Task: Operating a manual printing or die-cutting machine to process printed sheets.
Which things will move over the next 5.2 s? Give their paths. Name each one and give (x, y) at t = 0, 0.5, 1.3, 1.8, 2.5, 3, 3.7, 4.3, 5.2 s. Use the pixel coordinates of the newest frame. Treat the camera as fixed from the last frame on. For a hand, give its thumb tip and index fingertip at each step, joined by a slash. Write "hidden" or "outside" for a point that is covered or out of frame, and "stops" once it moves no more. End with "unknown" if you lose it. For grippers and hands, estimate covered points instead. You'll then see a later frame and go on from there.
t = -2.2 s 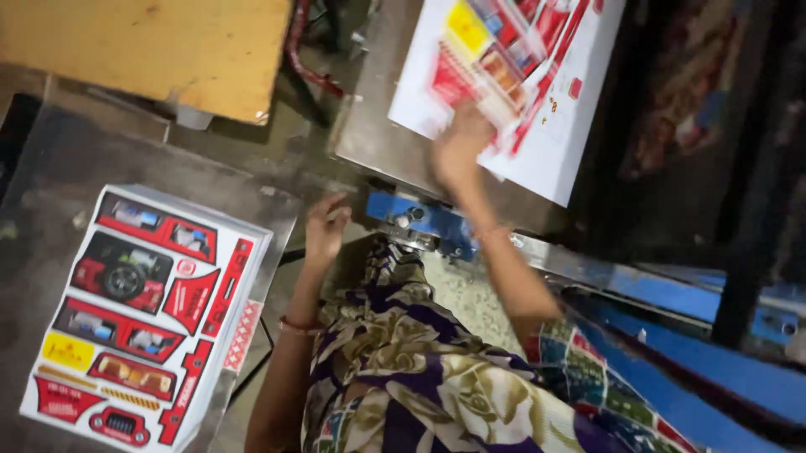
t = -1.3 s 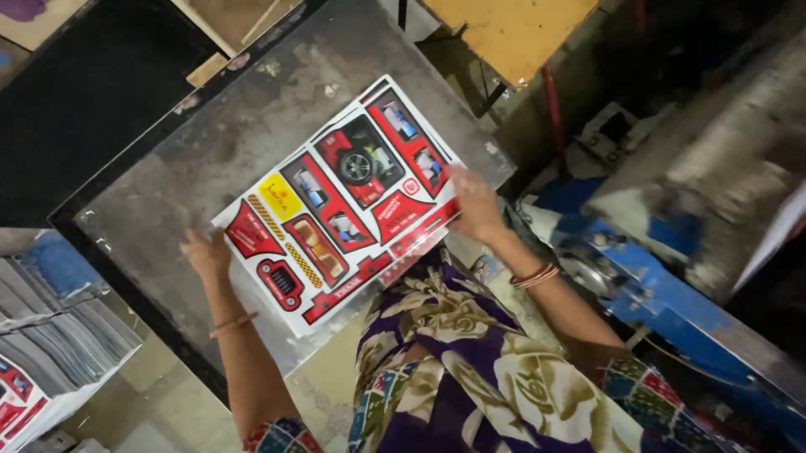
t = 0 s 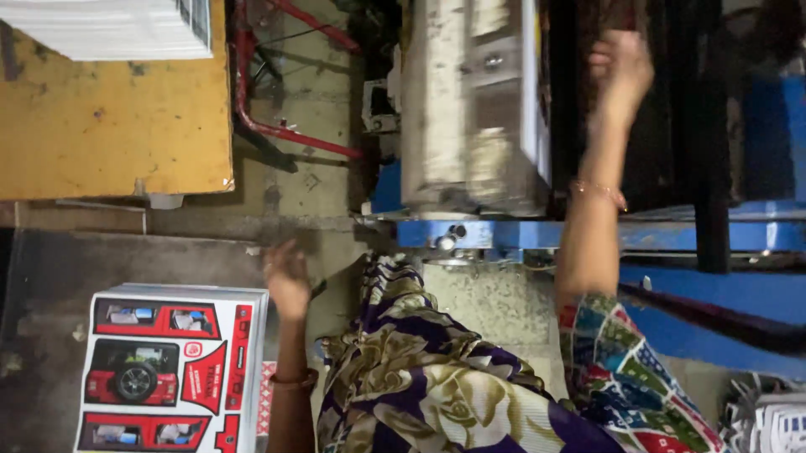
red car sticker sheet: hidden (249, 181) (168, 424) (149, 431) (149, 431) (149, 431) hidden hidden hidden
red car sticker sheet: hidden hidden hidden hidden (541, 45) (239, 206) outside outside outside
left hand: (297, 256)/(289, 243) (242, 288)/(245, 289) outside outside (296, 288)/(288, 273) (230, 313)/(227, 313) outside outside (323, 291)/(315, 274)
right hand: (621, 40)/(598, 54) (268, 316)/(252, 279) (262, 337)/(213, 313) (287, 330)/(270, 310) (596, 69)/(584, 73) (275, 349)/(261, 313) (280, 370)/(219, 336) (310, 340)/(294, 319) (398, 168)/(416, 148)

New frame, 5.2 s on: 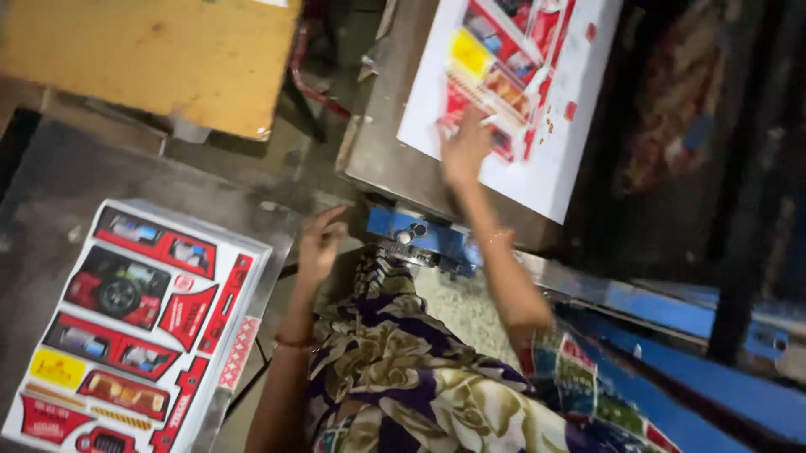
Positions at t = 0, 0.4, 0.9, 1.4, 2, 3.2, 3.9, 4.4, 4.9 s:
red car sticker sheet: (506, 48) (173, 248) (109, 392) (137, 374) (183, 360) hidden hidden hidden hidden
red car sticker sheet: hidden hidden hidden hidden hidden (156, 368) (176, 355) (196, 358) (196, 358)
left hand: (337, 226)/(334, 209) (143, 310)/(122, 312) (59, 450)/outside (56, 413)/(50, 411) (328, 242)/(320, 225) (85, 452)/(79, 452) (79, 400)/(69, 395) (314, 253)/(301, 238) (427, 237)/(427, 218)
right hand: (439, 130)/(461, 116) (261, 287)/(253, 268) (277, 318)/(237, 277) (292, 281)/(271, 246) (691, 199)/(665, 204) (260, 350)/(238, 317) (314, 280)/(292, 244) (642, 206)/(627, 215) (510, 150)/(540, 133)

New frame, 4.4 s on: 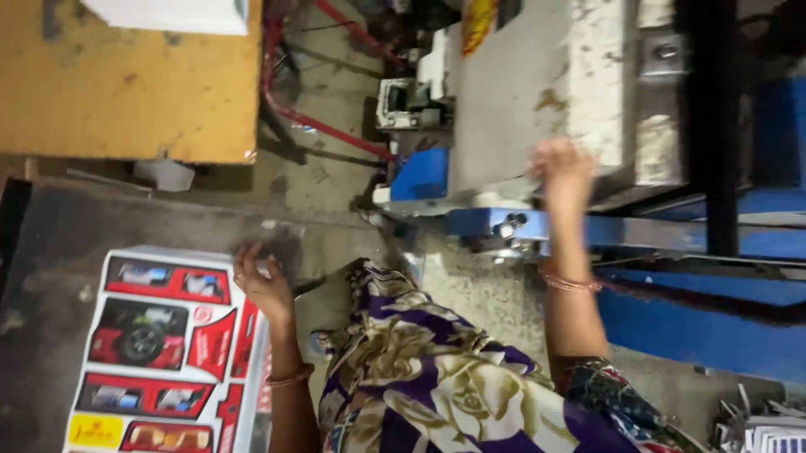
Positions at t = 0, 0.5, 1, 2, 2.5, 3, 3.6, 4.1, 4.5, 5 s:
red car sticker sheet: hidden (483, 47) (193, 299) (179, 391) (179, 391) (179, 391) hidden hidden hidden hidden
red car sticker sheet: hidden hidden hidden hidden hidden (475, 56) (196, 399) (210, 390) (198, 396) (198, 396)
left hand: (273, 257)/(258, 244) (377, 220)/(373, 203) (142, 407)/(122, 415) (104, 452)/outside (309, 261)/(293, 248) (365, 239)/(362, 224) outside outside outside (321, 259)/(303, 247)
right hand: (553, 145)/(543, 156) (445, 128)/(468, 107) (290, 301)/(278, 287) (310, 296)/(289, 267) (635, 144)/(623, 141) (426, 146)/(446, 120) (283, 362)/(266, 347) (309, 303)/(282, 270) (324, 307)/(309, 278) (625, 150)/(613, 159)

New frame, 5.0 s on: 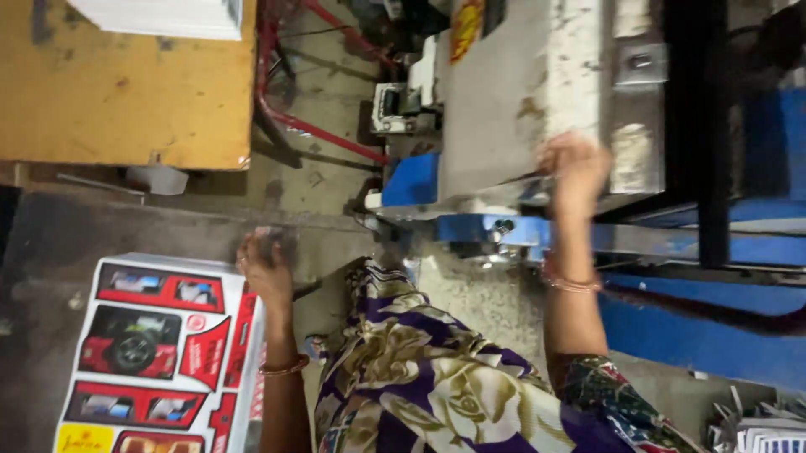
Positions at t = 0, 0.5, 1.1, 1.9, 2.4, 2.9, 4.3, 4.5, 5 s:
red car sticker sheet: hidden (433, 64) (97, 436) (135, 407) (172, 384) (172, 384) hidden hidden hidden
red car sticker sheet: hidden hidden hidden hidden hidden (505, 57) (173, 405) (150, 403) (150, 403)
left hand: (277, 246)/(260, 234) (350, 226)/(344, 210) outside outside (287, 254)/(270, 239) (384, 235)/(381, 218) outside (112, 432)/(81, 446) (291, 272)/(277, 258)
right hand: (561, 144)/(551, 153) (404, 155)/(406, 130) (211, 370)/(190, 357) (279, 302)/(253, 265) (539, 164)/(529, 162) (456, 130)/(474, 112) (288, 310)/(260, 274) (317, 301)/(309, 276) (738, 102)/(691, 118)

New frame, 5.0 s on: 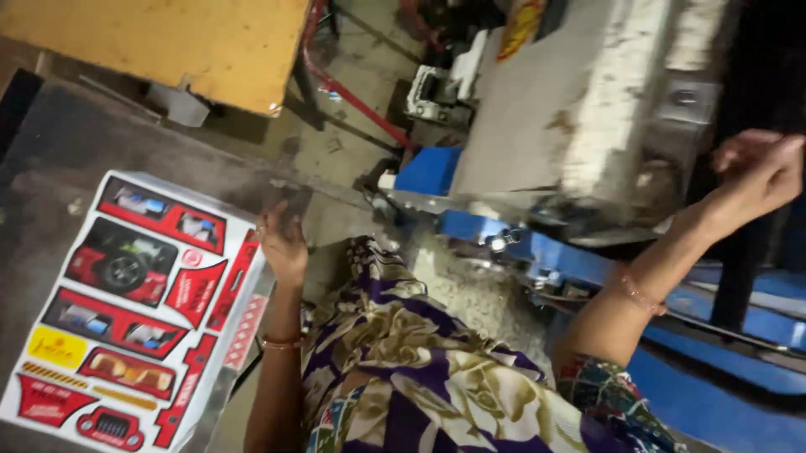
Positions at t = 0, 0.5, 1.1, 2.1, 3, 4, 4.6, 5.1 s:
red car sticker sheet: hidden (400, 86) (163, 351) (150, 324) (150, 324) hidden hidden hidden
red car sticker sheet: hidden hidden hidden hidden (435, 105) (186, 321) (171, 320) (171, 320)
left hand: (297, 220)/(286, 203) (353, 205)/(348, 191) (71, 435)/(52, 432) (167, 297)/(136, 291) (354, 207)/(357, 203) (57, 403)/(53, 396) (216, 271)/(204, 262) (399, 212)/(398, 193)
right hand: (776, 133)/(724, 142) (365, 196)/(379, 155) (253, 333)/(235, 307) (357, 254)/(353, 234) (370, 212)/(384, 172) (289, 268)/(268, 225) (396, 248)/(396, 234) (720, 95)/(703, 100)

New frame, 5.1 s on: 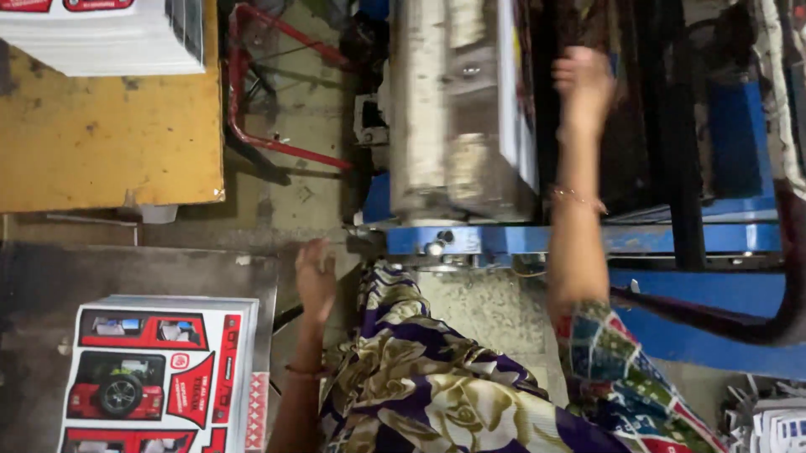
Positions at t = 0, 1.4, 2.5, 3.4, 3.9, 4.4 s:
red car sticker sheet: (524, 50) outside (181, 439) hidden hidden hidden
red car sticker sheet: hidden hidden (526, 63) outside outside outside
left hand: (325, 259)/(317, 242) outside (314, 281)/(306, 269) outside outside (146, 430)/(123, 435)
right hand: (567, 59)/(560, 65) (278, 357)/(245, 322) (587, 66)/(569, 75) (235, 443)/(208, 432) (273, 369)/(241, 335) (338, 331)/(328, 313)

